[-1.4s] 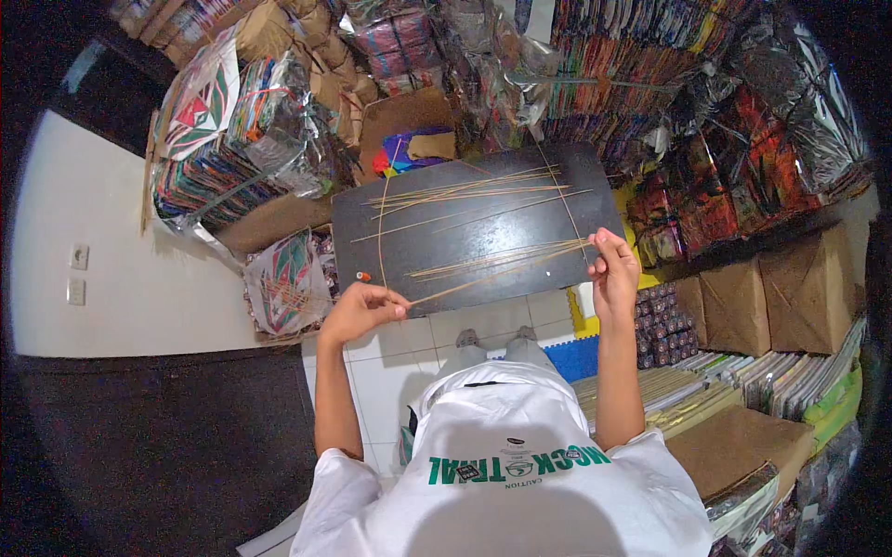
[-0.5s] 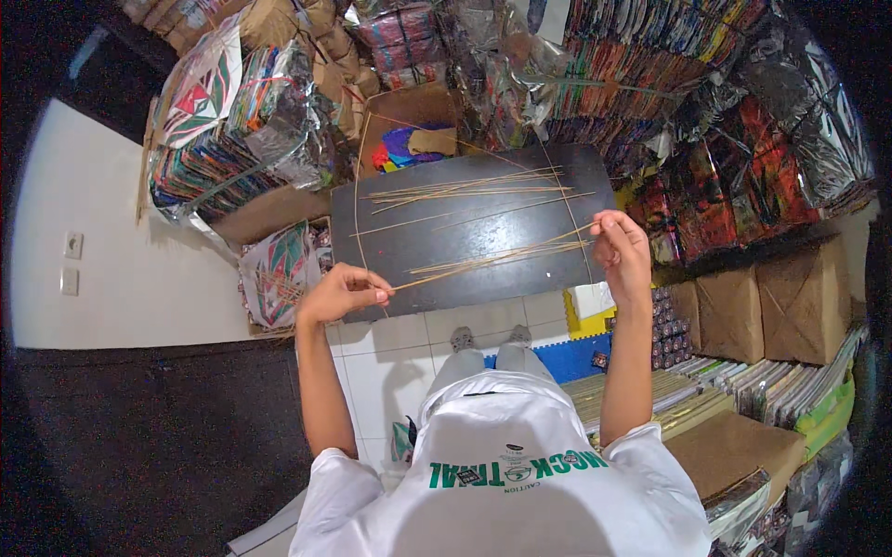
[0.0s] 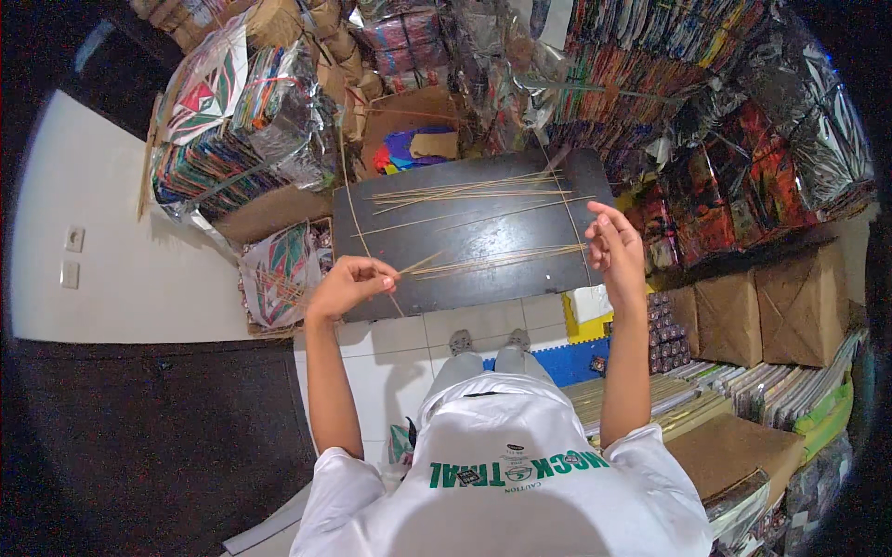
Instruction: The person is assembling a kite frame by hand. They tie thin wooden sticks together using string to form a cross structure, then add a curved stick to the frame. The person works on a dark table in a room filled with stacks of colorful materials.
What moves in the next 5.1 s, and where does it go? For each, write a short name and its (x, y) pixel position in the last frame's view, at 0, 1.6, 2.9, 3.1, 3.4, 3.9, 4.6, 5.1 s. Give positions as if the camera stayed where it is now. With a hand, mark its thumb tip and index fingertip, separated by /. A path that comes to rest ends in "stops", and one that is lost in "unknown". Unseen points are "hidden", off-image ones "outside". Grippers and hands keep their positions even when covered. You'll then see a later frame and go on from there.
wooden stick kite frame with string: (453, 244) (518, 235) (526, 245) (528, 252) (525, 243) (527, 243) (445, 257) (439, 263)
left hand: (392, 281)/(396, 278) (487, 295)/(491, 281) (484, 302)/(488, 284) (480, 306)/(479, 281) (473, 311)/(467, 281) (531, 385)/(528, 380) (526, 371)/(521, 366) (526, 361)/(530, 358)
right hand: (602, 216)/(591, 208) (498, 281)/(502, 277) (521, 262)/(518, 259) (540, 231)/(538, 232) (541, 220)/(540, 220) (547, 222)/(547, 222) (566, 274)/(565, 275) (544, 280)/(544, 282)

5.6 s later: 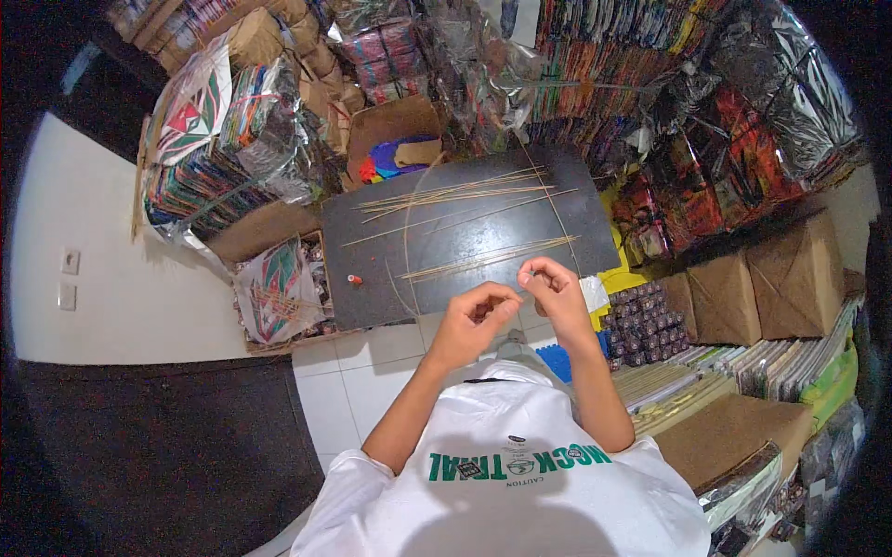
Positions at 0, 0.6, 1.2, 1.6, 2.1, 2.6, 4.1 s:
wooden stick kite frame with string: (407, 258) (403, 252) (409, 242) (382, 237) (356, 235) (357, 238) (348, 240)
left hand: (513, 308)/(514, 302) (513, 285)/(512, 281) (519, 282)/(522, 270) (516, 284)/(518, 277) (512, 284)/(513, 275) (509, 280)/(508, 272) (509, 287)/(508, 280)

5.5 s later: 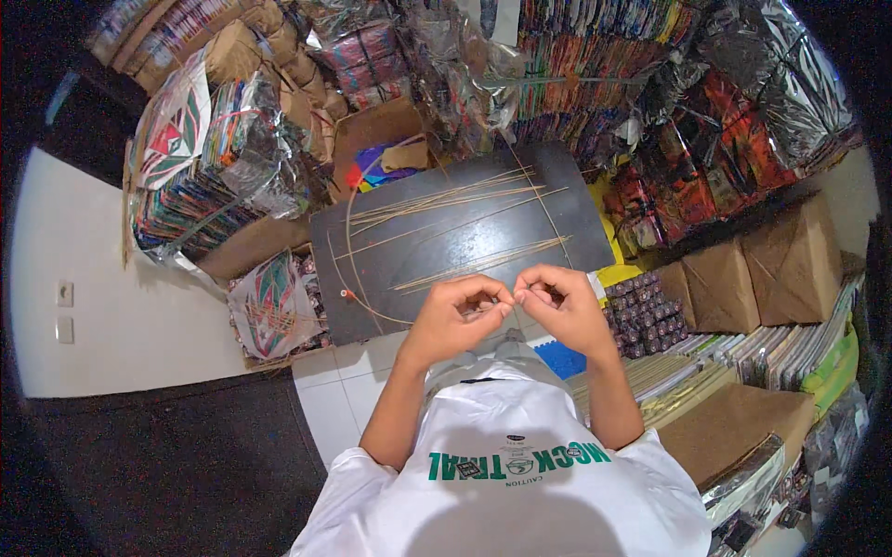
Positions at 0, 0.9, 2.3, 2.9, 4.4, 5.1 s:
wooden stick kite frame with string: (351, 258) (409, 240) (367, 250) (386, 249) (362, 254) (377, 253)
left hand: (504, 312)/(504, 304) (494, 291)/(494, 282) (511, 307)/(510, 296) (509, 311)/(511, 302) (514, 315)/(516, 301) (503, 312)/(504, 302)
right hand: (519, 298)/(521, 295) (515, 292)/(516, 294) (520, 297)/(519, 305) (521, 306)/(521, 313) stops

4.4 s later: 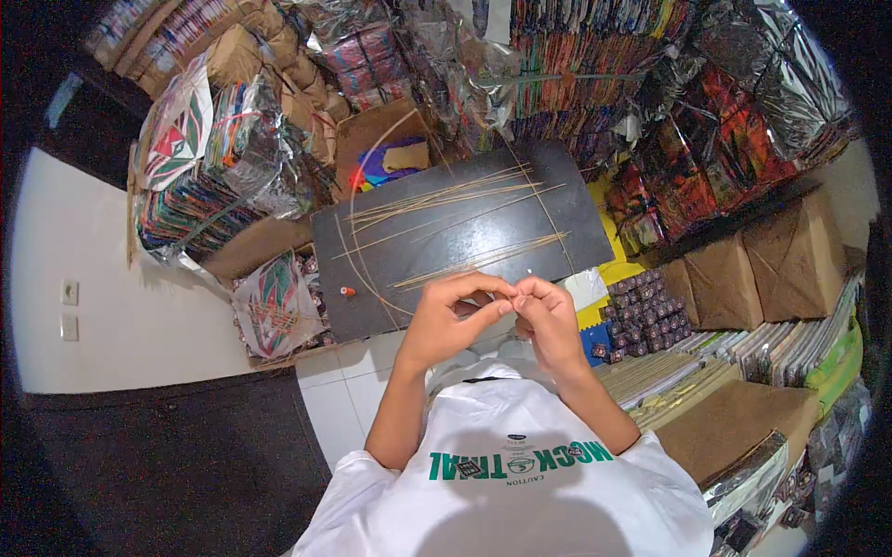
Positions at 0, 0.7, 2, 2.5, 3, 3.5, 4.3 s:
wooden stick kite frame with string: (357, 248) (372, 247) (389, 244) (388, 250) (456, 268) (463, 246) (478, 247)
left hand: (506, 307)/(509, 294) (495, 304)/(496, 294) (509, 300)/(513, 268) (481, 301)/(479, 270) (406, 307)/(415, 312) (415, 288)/(415, 279) (425, 293)/(421, 285)
right hand: (515, 298)/(511, 304) (512, 303)/(513, 307) (523, 293)/(515, 282) (560, 269)/(553, 266) (617, 261)/(610, 251) (626, 257)/(616, 253) (588, 271)/(604, 256)

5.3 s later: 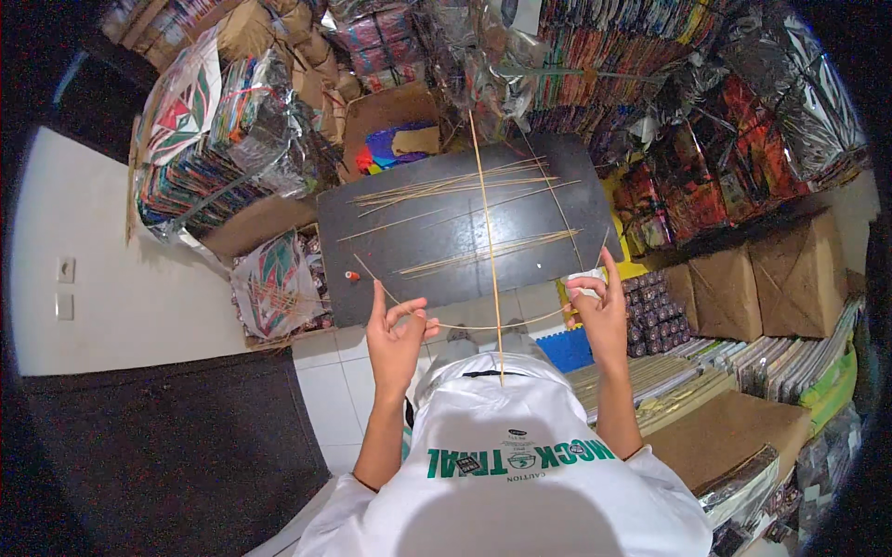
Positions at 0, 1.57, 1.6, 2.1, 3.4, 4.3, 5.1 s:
left hand: (419, 310)/(378, 283) (388, 290)/(362, 259) (390, 290)/(367, 257) (392, 286)/(391, 245) (398, 298)/(358, 289) (440, 320)/(385, 277) (442, 323)/(401, 272)
right hand: (575, 293)/(605, 251) (568, 284)/(588, 232) (567, 283)/(586, 231) (561, 276)/(551, 220) (560, 280)/(592, 248) (535, 307)/(568, 249) (537, 308)/(558, 248)

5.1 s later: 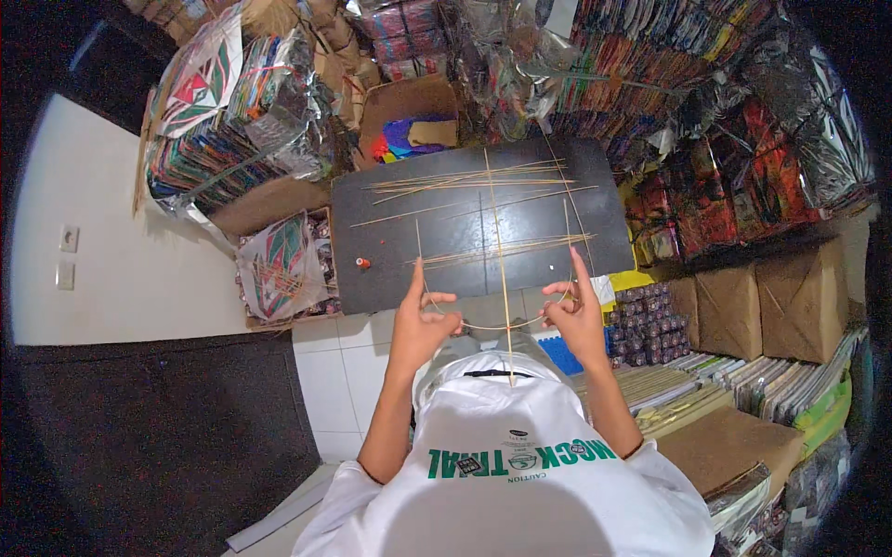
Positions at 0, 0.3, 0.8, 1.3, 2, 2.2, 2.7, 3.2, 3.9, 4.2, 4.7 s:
wooden stick kite frame with string: (500, 262) (499, 260) (497, 255) (497, 255) (497, 256) (497, 257) (506, 245) (503, 241) (463, 247) (445, 259) (443, 259)
left hand: (455, 317)/(416, 263) (456, 314)/(424, 254) (455, 310)/(426, 244) (453, 309)/(431, 240) (454, 310)/(432, 239) (453, 311)/(433, 241) (454, 296)/(405, 257) (452, 286)/(397, 268) (421, 238)/(421, 221) (401, 197)/(401, 180) (384, 190)/(384, 178)
right hand: (550, 309)/(575, 251) (549, 306)/(568, 246) (548, 305)/(560, 242) (547, 304)/(558, 241) (548, 307)/(557, 243) (546, 308)/(558, 243) (552, 294)/(589, 252) (536, 293)/(558, 267) (510, 316)/(503, 307) (503, 326)/(495, 319) (504, 325)/(497, 317)

